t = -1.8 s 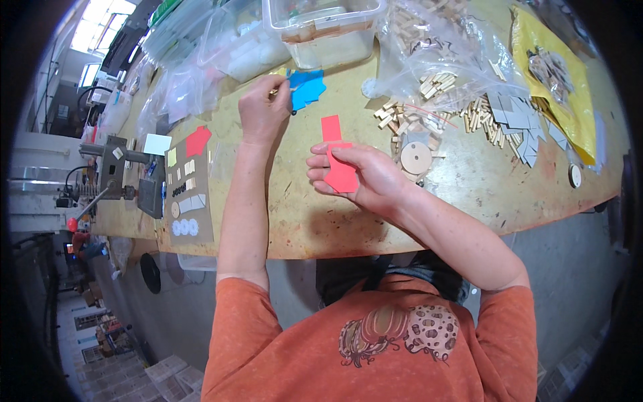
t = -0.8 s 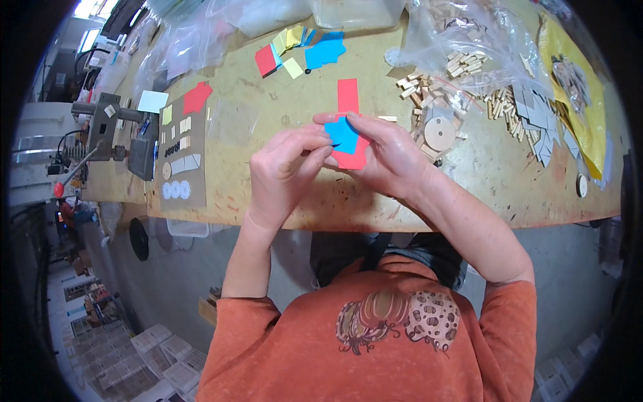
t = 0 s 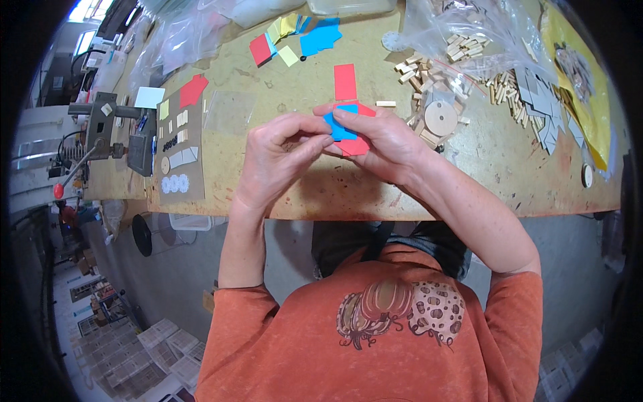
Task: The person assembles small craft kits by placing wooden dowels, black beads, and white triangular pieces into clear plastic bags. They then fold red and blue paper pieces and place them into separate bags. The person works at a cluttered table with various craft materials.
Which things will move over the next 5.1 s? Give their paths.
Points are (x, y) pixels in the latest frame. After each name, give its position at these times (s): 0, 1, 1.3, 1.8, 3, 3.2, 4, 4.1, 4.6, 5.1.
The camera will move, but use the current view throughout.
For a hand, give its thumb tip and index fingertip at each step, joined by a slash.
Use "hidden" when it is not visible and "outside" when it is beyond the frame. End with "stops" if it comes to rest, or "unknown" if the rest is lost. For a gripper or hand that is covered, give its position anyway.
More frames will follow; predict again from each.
red paper pieces (first bunch): (355, 141) (353, 141) (350, 142) (354, 142) (351, 142) (351, 141) (362, 131) (362, 128) (362, 121) (362, 118)
blue paper pieces: (342, 123) (338, 125) (341, 128) (339, 125) (339, 125) (340, 123) (354, 117) (354, 114) (355, 105) (354, 104)
single blue paper piece: hidden hidden (314, 115) (320, 133) (318, 132) (308, 109) (312, 118) (311, 116) (305, 116) (310, 124)
left hand: (324, 137)/(326, 131) (337, 144)/(326, 126) (326, 134)/(333, 120) (340, 145)/(332, 124) (337, 141)/(330, 127) (331, 144)/(334, 125) (308, 128)/(297, 118) (309, 126)/(299, 118) (308, 120)/(299, 111) (309, 123)/(304, 124)
right hand: (337, 106)/(321, 111) (346, 95)/(321, 111) (347, 96)/(319, 110) (347, 95)/(319, 111) (343, 98)/(316, 114) (344, 93)/(316, 109) (348, 104)/(330, 108) (348, 100)/(330, 103) (351, 89)/(333, 92) (351, 86)/(333, 88)

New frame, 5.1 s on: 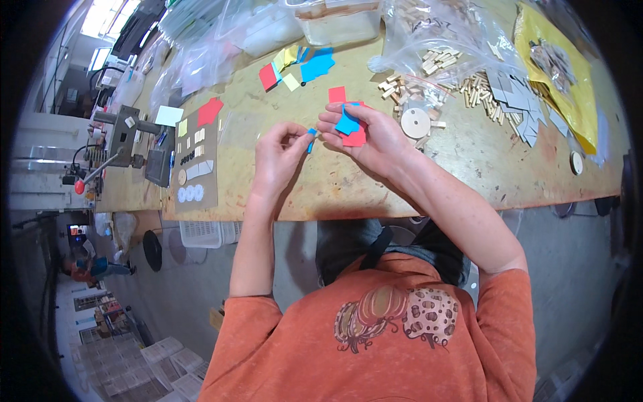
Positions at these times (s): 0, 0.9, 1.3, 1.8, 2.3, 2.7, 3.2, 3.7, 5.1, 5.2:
red paper pieces (first bunch): (355, 132) (329, 142) (321, 161) (342, 168) (404, 176) (453, 173) (468, 146) (441, 137) (415, 158) (416, 158)
blue paper pieces: (348, 120) (327, 151) (321, 173) (338, 177) (398, 186) (449, 181) (462, 152) (444, 144) (412, 166) (413, 167)
single blue paper piece: (311, 139) (318, 150) hidden hidden hidden hidden hidden hidden hidden hidden
small clear bag of wooden kit parts: (415, 122) (415, 122) (415, 122) (415, 122) (415, 122) (412, 120) (418, 144) (422, 159) (413, 156) (414, 155)
left hand: (310, 138)/(306, 139) (321, 151)/(321, 149) (329, 183)/(314, 138) (341, 187)/(332, 154) (388, 188)/(386, 148) (421, 102)/(420, 81) (399, 133)/(396, 123) (413, 153)/(413, 143) (406, 137)/(407, 115) (407, 136)/(409, 114)
right hand: (344, 104)/(330, 107) (319, 165)/(307, 160) (327, 168)/(325, 173) (350, 176)/(347, 186) (410, 185)/(404, 187) (460, 181)/(450, 182) (474, 157)/(467, 153) (459, 143)/(459, 134) (446, 140)/(444, 133) (444, 139)/(442, 134)

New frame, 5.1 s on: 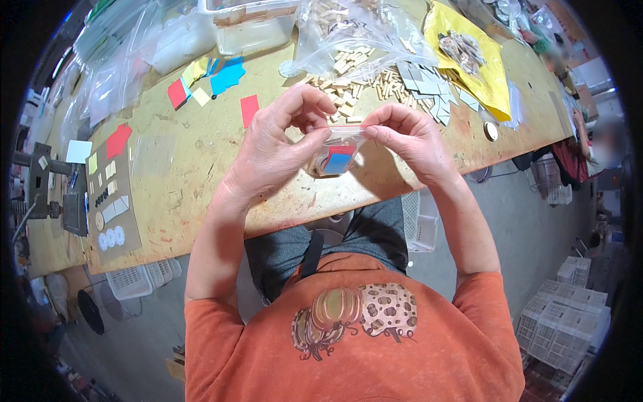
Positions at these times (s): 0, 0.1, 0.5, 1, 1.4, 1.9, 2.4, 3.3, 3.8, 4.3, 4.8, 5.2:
small clear bag of wooden kit parts: (336, 153) (337, 152) (324, 161) (395, 212) hidden hidden hidden hidden hidden hidden hidden hidden
red paper pieces (second bunch): hidden hidden hidden hidden (172, 95) (176, 96) (179, 89) (278, 113) (287, 117) (290, 109) (292, 102) (283, 110)
left hand: (329, 135)/(329, 113) (330, 133)/(330, 112) (327, 149)/(322, 146) (334, 208)/(329, 208) (323, 201)/(319, 199) (187, 102)/(181, 92) (181, 104)/(180, 98) (276, 148)/(278, 139) (397, 315)/(396, 307) (397, 331)/(395, 308) (292, 120)/(277, 117) (264, 120)/(267, 131)
right hand: (368, 131)/(364, 126) (366, 131)/(363, 127) (347, 149)/(350, 141) (433, 206)/(430, 207) (446, 205)/(446, 195) (253, 126)/(255, 133) (259, 120)/(257, 130) (274, 93)/(235, 109) (286, 83)/(246, 98) (295, 74)/(255, 86) (290, 77)/(265, 70) (281, 87)/(252, 94)

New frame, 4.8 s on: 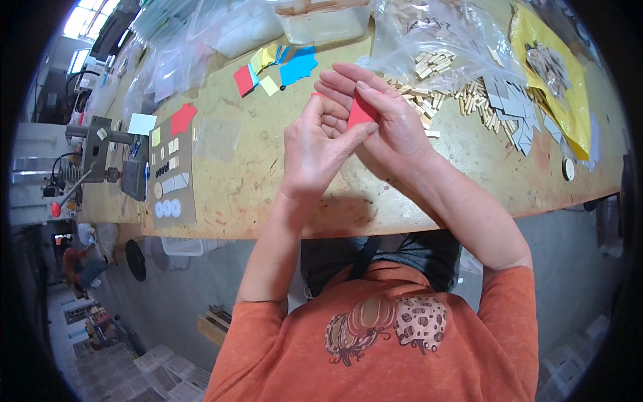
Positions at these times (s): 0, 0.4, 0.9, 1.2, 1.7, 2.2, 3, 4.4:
red paper pieces (second bunch): (361, 112) (350, 119) (347, 113) (350, 111) (352, 108) (337, 131) (358, 105) (340, 115)
single red paper rectangle: hidden hidden (305, 126) (285, 131) (285, 131) (285, 131) (285, 131) hidden
single red paper rectangle: hidden hidden hidden hidden hidden hidden (283, 139) (291, 154)
left hand: (363, 124)/(347, 119) (333, 121)/(335, 132) (294, 126)/(300, 132) (280, 134)/(270, 140) (357, 344)/(373, 352) (330, 156)/(331, 144) (270, 160)/(277, 149) (325, 151)/(318, 122)
right hand: (361, 80)/(335, 67) (352, 88)/(321, 91) (353, 90)/(323, 91) (358, 90)/(330, 90) (362, 86)/(331, 89) (339, 115)/(318, 125) (367, 86)/(339, 88) (355, 89)/(328, 102)

